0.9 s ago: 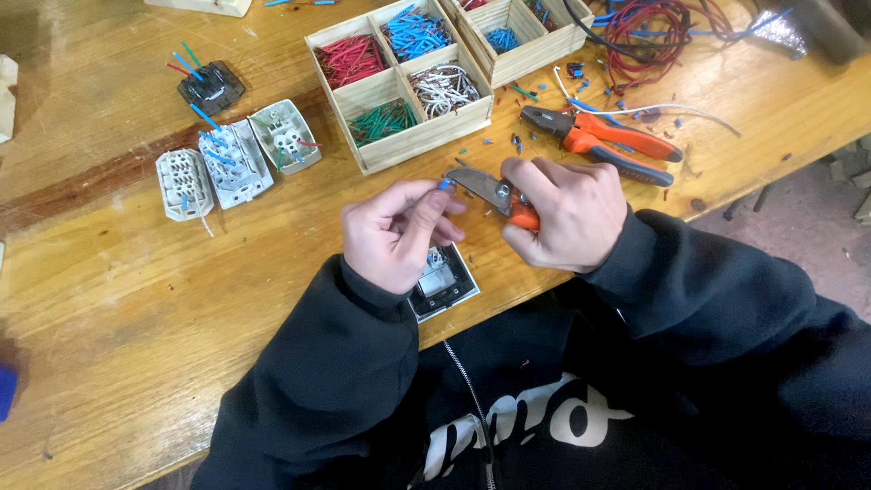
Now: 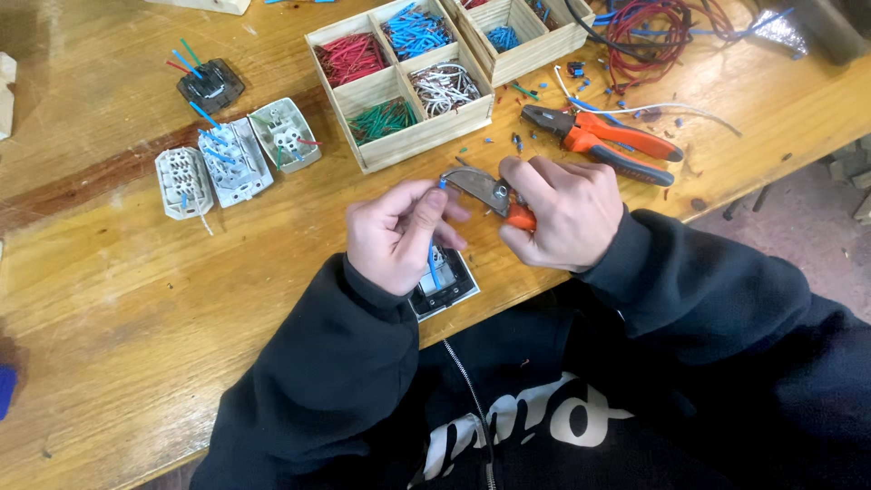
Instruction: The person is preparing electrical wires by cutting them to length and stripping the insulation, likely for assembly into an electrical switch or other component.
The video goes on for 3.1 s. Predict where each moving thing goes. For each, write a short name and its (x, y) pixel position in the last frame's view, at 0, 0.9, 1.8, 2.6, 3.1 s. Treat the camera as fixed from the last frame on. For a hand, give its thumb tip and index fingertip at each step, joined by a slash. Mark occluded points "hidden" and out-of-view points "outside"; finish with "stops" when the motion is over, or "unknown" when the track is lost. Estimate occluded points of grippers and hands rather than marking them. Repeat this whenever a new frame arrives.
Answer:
short blue wire: (438, 203) (438, 198) (434, 195) (421, 189) (429, 184)
left hand: (437, 192)/(456, 196) (444, 194)/(451, 192) (445, 192)/(446, 187) (412, 184)/(438, 190) (421, 182)/(443, 188)
right hand: (518, 212)/(504, 180) (523, 206)/(508, 175) (520, 210)/(503, 174) (509, 228)/(499, 193) (497, 226)/(480, 185)

